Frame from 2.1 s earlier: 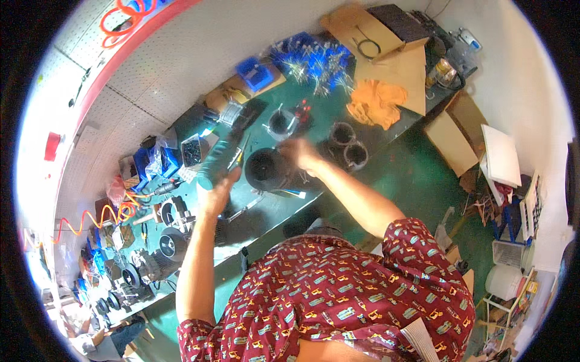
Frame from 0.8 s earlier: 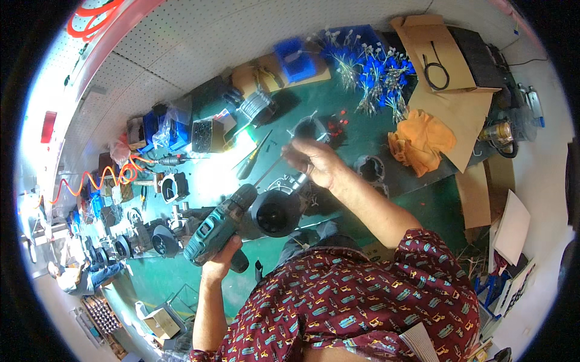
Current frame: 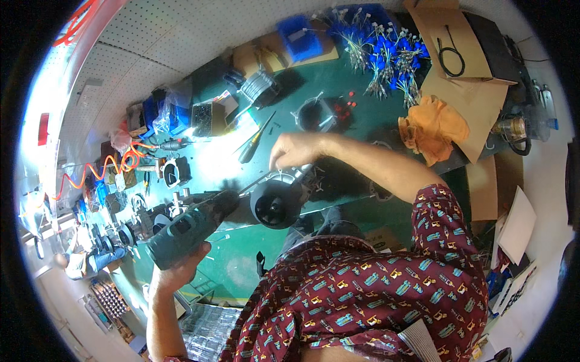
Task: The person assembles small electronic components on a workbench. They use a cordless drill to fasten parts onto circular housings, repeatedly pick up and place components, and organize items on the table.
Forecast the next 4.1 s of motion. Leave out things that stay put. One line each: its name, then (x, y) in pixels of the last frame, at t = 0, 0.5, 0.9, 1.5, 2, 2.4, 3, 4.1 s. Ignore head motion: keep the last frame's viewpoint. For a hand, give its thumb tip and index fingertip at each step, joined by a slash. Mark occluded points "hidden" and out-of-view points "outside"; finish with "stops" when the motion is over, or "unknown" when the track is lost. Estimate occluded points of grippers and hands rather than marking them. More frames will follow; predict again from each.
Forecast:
teal cordless drill: (188, 231) (188, 222) (195, 218) (209, 200) (218, 196) (180, 202) (214, 267) (216, 241)
metal motor assembly with black fan: (280, 198) (280, 198) (280, 198) (277, 197) (270, 196) (374, 119) stops
left hand: (206, 247)/(198, 230) (204, 241)/(197, 224) (209, 242)/(200, 220) (217, 228)/(202, 203) (232, 226)/(229, 197) (207, 231)/(199, 212) (237, 279)/(228, 267) (233, 254)/(227, 238)
right hand: (279, 168)/(274, 169) (283, 168)/(272, 172) (298, 171)/(297, 145) (297, 192)/(299, 157) (291, 186)/(293, 155) (318, 158)/(312, 141) (310, 161)/(304, 159) (383, 103)/(377, 86)

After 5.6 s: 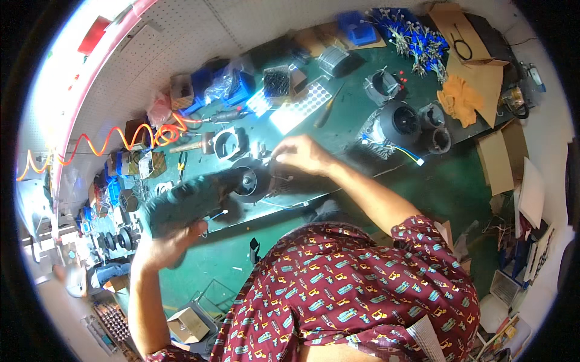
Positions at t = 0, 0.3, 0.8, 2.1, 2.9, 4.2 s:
teal cordless drill: (186, 205) (197, 163) (198, 164) (210, 175) (146, 237) (174, 243)
left hand: (203, 228)/(200, 204) (205, 192)/(208, 155) (210, 192)/(213, 161) (220, 201)/(220, 179) (165, 255)/(160, 236) (189, 261)/(188, 248)
right hand: (282, 161)/(276, 157) (276, 164)/(266, 161) (277, 166)/(267, 160) (267, 178)/(265, 159) (309, 188)/(302, 184) (270, 196)/(265, 194)

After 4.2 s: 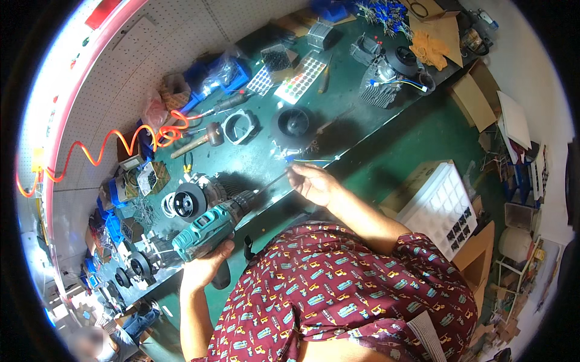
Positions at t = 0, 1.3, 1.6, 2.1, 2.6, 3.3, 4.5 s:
teal cordless drill: (210, 230) (232, 153) (234, 159) (233, 170) (230, 204) (218, 195) (286, 140)
left hand: (232, 245)/(226, 234) (236, 177)/(237, 153) (237, 184)/(234, 161) (229, 198)/(226, 175) (253, 225)/(245, 207) (241, 219)/(234, 214) (280, 163)/(270, 136)
right hand: (297, 164)/(291, 164) (302, 150)/(314, 126) (299, 153)/(313, 128) (323, 144)/(321, 135) (325, 155)/(322, 149) (333, 169)/(322, 168) (289, 158)/(304, 130)

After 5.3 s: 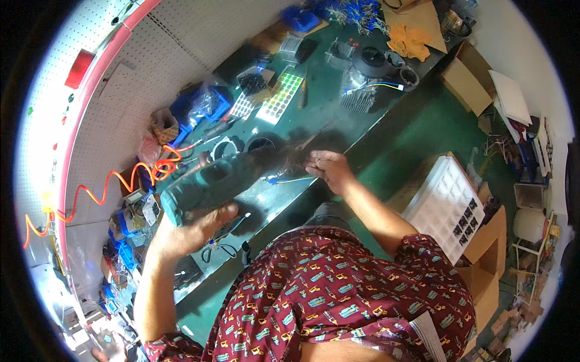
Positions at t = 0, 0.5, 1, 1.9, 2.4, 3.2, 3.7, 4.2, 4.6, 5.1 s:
teal cordless drill: (213, 186) (223, 229) (201, 232) (201, 160) (203, 133) (213, 156) (194, 185) (171, 194) (206, 240) (177, 287)
metal motor assembly with black fan: (268, 151) (268, 151) (268, 151) (268, 151) (268, 151) (269, 170) (262, 177) (259, 179) (266, 177) (300, 148)
left hand: (231, 209)/(227, 179) (244, 242)/(237, 225) (221, 243)/(208, 224) (213, 186)/(206, 165) (211, 171)/(207, 150) (215, 193)/(211, 173) (202, 209)/(198, 180) (187, 215)/(177, 191) (228, 242)/(212, 228) (193, 280)/(185, 273)
right hand: (314, 162)/(310, 155) (311, 138)/(308, 132) (269, 136)/(268, 138) (253, 143)/(269, 145) (256, 138)/(263, 144) (282, 185)/(271, 149) (267, 190)/(276, 151) (265, 189)/(272, 153) (287, 185)/(294, 148) (278, 196)/(291, 197)

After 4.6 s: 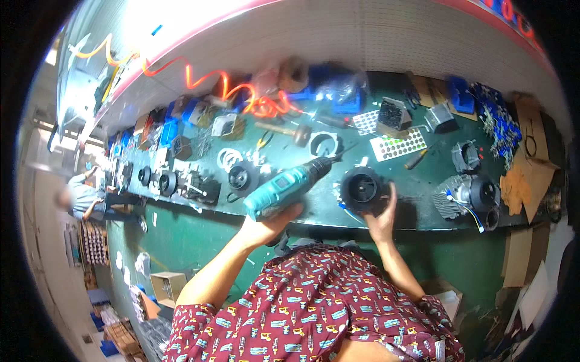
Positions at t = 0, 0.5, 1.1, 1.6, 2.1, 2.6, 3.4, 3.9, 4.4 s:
teal cordless drill: (281, 191) (204, 202) (189, 209) (206, 195) (217, 195) (225, 194) (222, 191) (217, 196) (228, 199)
metal motor assembly with black fan: (362, 189) (404, 192) stops
left hand: (299, 210)/(297, 187) (228, 210)/(226, 197) (205, 212)/(211, 207) (224, 201)/(225, 191) (237, 199)/(236, 192) (245, 200)/(242, 194) (237, 210)/(241, 196) (230, 217)/(237, 204) (239, 222)/(245, 208)
right hand: (363, 209)/(391, 187) (357, 211)/(364, 220) (398, 124)/(405, 139) (416, 129)/(413, 121) (407, 130)/(408, 118) (412, 121)/(411, 117) (376, 151)/(367, 150) (347, 177)/(341, 177) (353, 178)/(353, 178)

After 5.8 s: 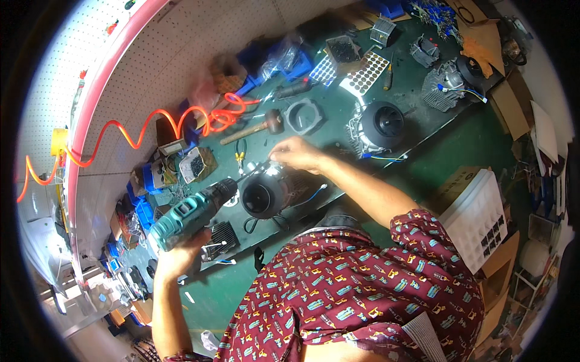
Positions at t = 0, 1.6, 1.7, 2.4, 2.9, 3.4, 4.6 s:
teal cordless drill: (188, 217) (198, 204) (198, 204) (202, 202) (164, 255) (200, 265) (214, 266)
left hand: (206, 236)/(202, 222) (210, 222)/(212, 200) (210, 223)/(213, 200) (211, 226)/(213, 206) (190, 275)/(182, 254) (218, 279)/(215, 265) (229, 274)/(225, 267)
right hand: (273, 159)/(271, 160) (276, 189)/(272, 178) (276, 190)/(272, 179) (272, 189)/(269, 179) (310, 185)/(307, 181) (305, 205)/(300, 200) (289, 196)/(284, 199)

